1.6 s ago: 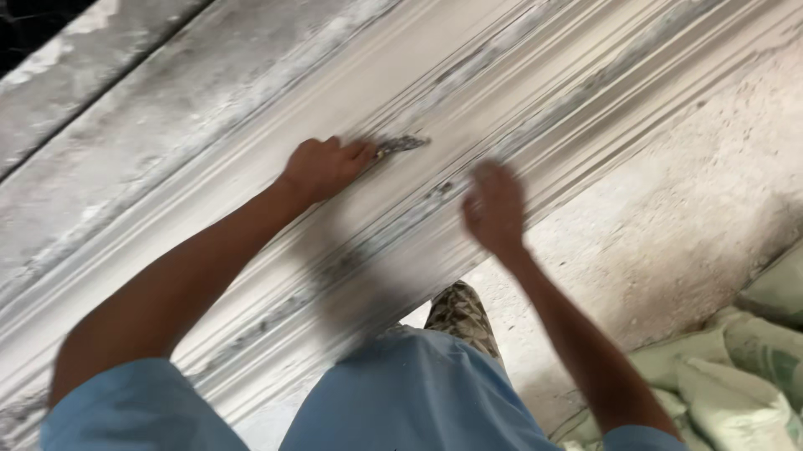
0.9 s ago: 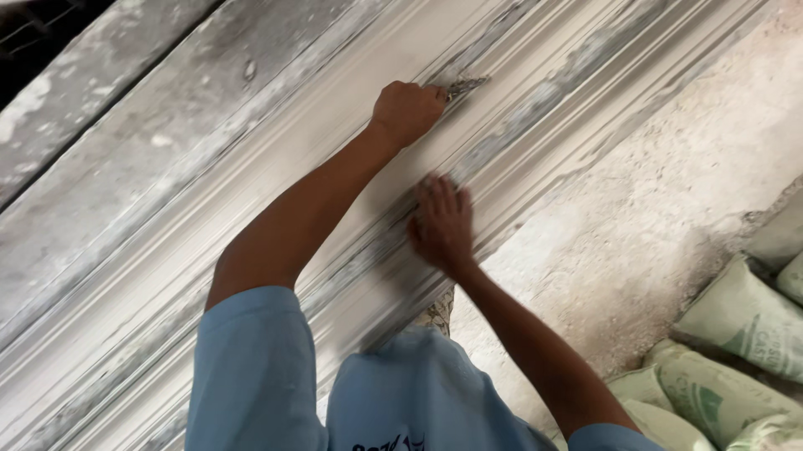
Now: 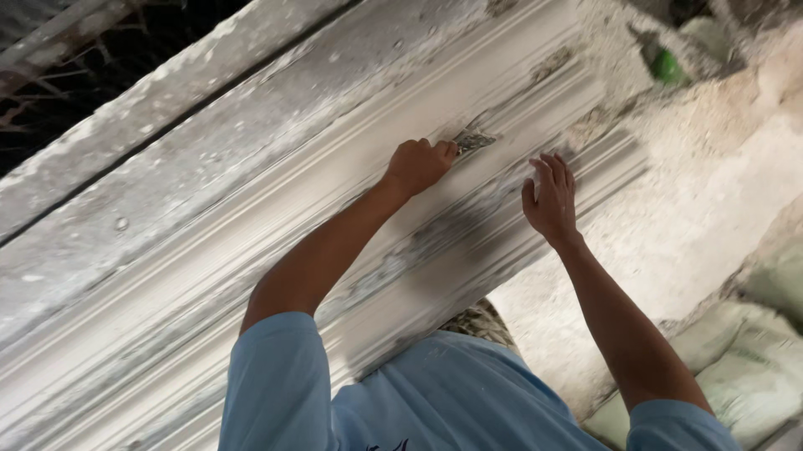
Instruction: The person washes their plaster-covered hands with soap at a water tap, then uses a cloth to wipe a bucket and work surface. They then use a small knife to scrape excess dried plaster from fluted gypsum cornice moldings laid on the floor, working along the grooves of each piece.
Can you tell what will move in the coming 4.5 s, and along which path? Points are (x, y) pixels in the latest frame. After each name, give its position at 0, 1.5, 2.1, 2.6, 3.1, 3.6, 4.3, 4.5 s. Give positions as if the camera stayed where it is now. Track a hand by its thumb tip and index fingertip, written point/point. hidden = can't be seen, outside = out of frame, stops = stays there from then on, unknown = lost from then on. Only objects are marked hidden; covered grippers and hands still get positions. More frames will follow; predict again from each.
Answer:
small scraper knife: (463, 143) (595, 132) (601, 137) (592, 129) (581, 108) (575, 102) (638, 120) (652, 188)
left hand: (440, 157)/(448, 143) (597, 170)/(600, 160) (503, 121)/(496, 108) (497, 126)/(488, 112) (499, 125)/(491, 110) (503, 122)/(495, 108) (504, 118)/(495, 103) (509, 111)/(499, 92)
right hand: (530, 178)/(533, 158) (606, 157)/(591, 137) (605, 141)/(592, 136) (602, 138)/(590, 133) (600, 115)/(587, 114) (589, 96)/(580, 105) (666, 129)/(645, 132) (664, 193)/(649, 191)

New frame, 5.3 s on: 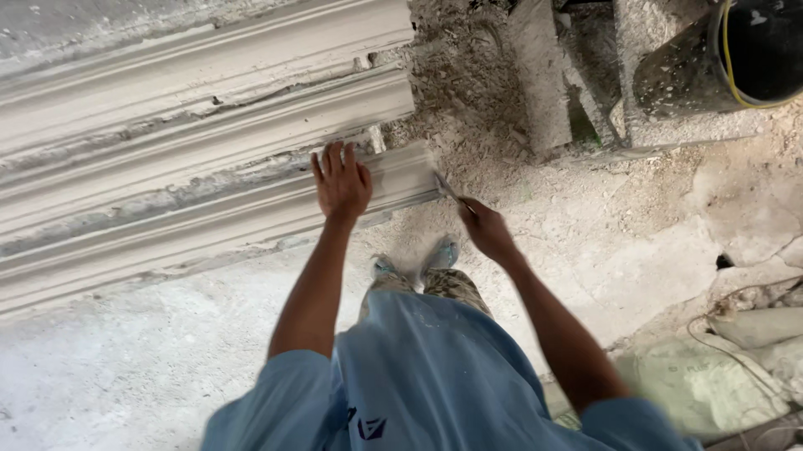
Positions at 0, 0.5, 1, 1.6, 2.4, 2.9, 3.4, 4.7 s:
small scraper knife: (453, 194) (457, 173) (439, 179) (425, 172) (452, 174) (385, 158) (393, 148) (432, 124)
right hand: (469, 209)/(466, 205) (461, 181)/(458, 176) (455, 201)/(456, 191) (435, 200)/(438, 171) (458, 180)/(456, 178) (406, 167)/(403, 157) (409, 153)/(411, 148) (444, 138)/(438, 134)

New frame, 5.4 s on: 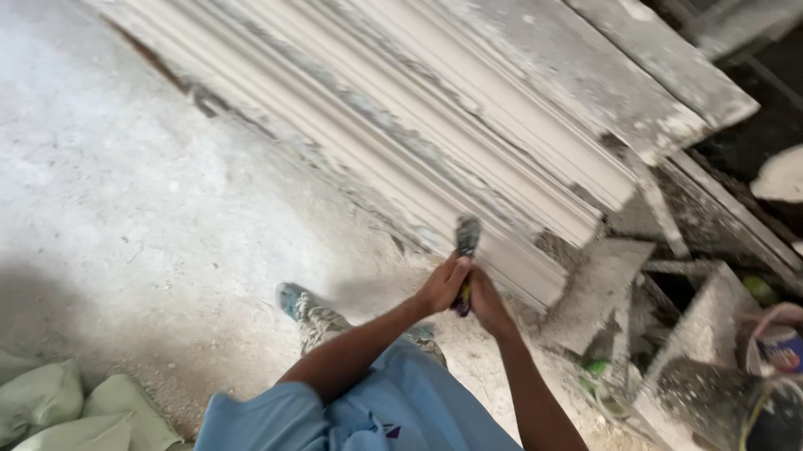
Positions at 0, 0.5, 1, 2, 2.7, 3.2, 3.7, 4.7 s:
small scraper knife: (465, 251) (159, 215) (130, 162) outside outside outside outside outside
left hand: (468, 259)/(471, 262) (169, 227)/(169, 234) (141, 176)/(134, 171) outside outside outside outside outside
right hand: (475, 265)/(457, 269) (247, 239)/(252, 229) (195, 161)/(203, 157) outside outside outside outside outside

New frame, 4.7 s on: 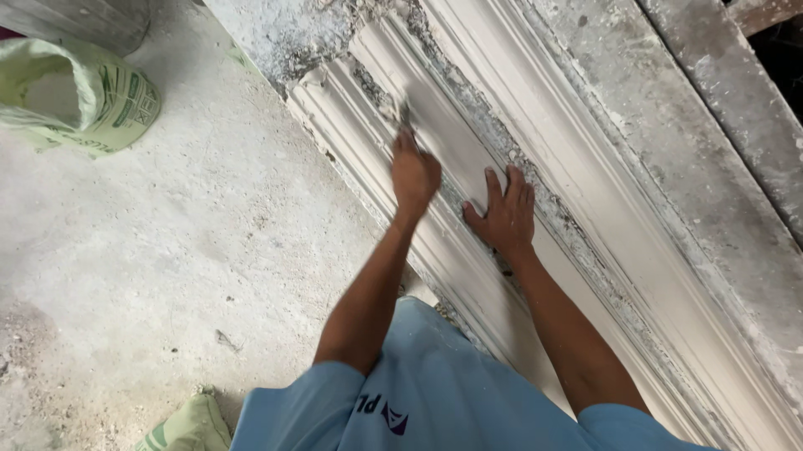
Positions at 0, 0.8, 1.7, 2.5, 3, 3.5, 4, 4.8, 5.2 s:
small scraper knife: (405, 120) (388, 108) (364, 73) (388, 115) (384, 105) (401, 126) (392, 121) (393, 121) (407, 131)
left hand: (418, 153)/(401, 124) (397, 136)/(386, 103) (370, 78)/(353, 46) (353, 127)/(372, 119) (349, 105)/(367, 108) (368, 121)/(388, 123) (362, 124)/(381, 122) (367, 129)/(385, 126) (376, 130)/(392, 128)
right hand: (468, 205)/(491, 171) (468, 207)/(491, 174) (460, 201)/(485, 165) (471, 216)/(496, 185) (507, 309)/(534, 310) (510, 311)/(536, 316) stops

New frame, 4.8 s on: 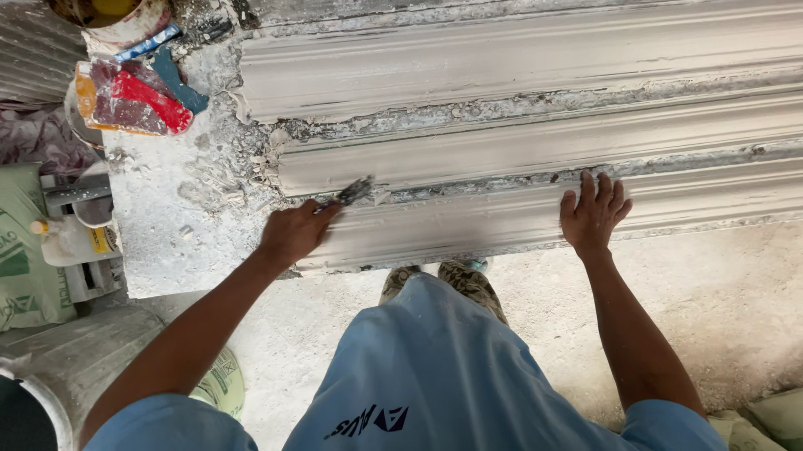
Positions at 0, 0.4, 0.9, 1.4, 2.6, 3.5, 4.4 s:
small scraper knife: (346, 197) (362, 191) (382, 191) (365, 190) (408, 186) (502, 167) (577, 157)
left hand: (340, 222)/(346, 206) (346, 217)/(352, 202) (354, 208)/(352, 207) (347, 212)/(358, 200) (392, 215)/(398, 199) (485, 196)/(490, 183) (557, 181)/(561, 170)
right hand: (569, 194)/(586, 172) (568, 193)/(586, 172) (572, 188)/(589, 163) (572, 185)/(591, 161) (568, 186)/(590, 162) (557, 185)/(587, 166) (696, 162)/(720, 142)

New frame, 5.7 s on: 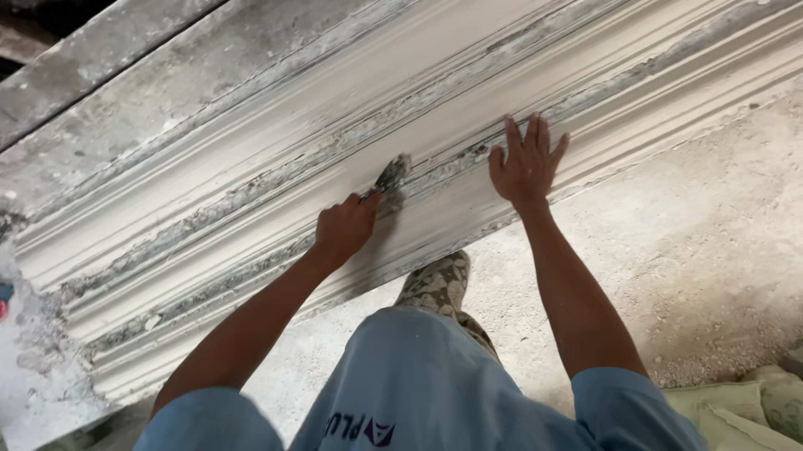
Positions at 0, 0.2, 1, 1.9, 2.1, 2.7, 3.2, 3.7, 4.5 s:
small scraper knife: (386, 179) (450, 147) (461, 148) (523, 111) (578, 83) (582, 85) (657, 45) (699, 21) (703, 24)
left hand: (377, 208)/(383, 194) (433, 177)/(440, 162) (449, 177)/(453, 162) (518, 136)/(523, 122) (567, 111)/(571, 97) (577, 111)/(582, 95) (644, 78)/(646, 64) (681, 53)/(682, 41) (699, 51)/(703, 38)
right hand: (499, 145)/(511, 114) (499, 149)/(511, 117) (624, 101)/(646, 72) (742, 22)/outside (734, 30)/outside (741, 29)/outside (739, 31)/outside outside outside

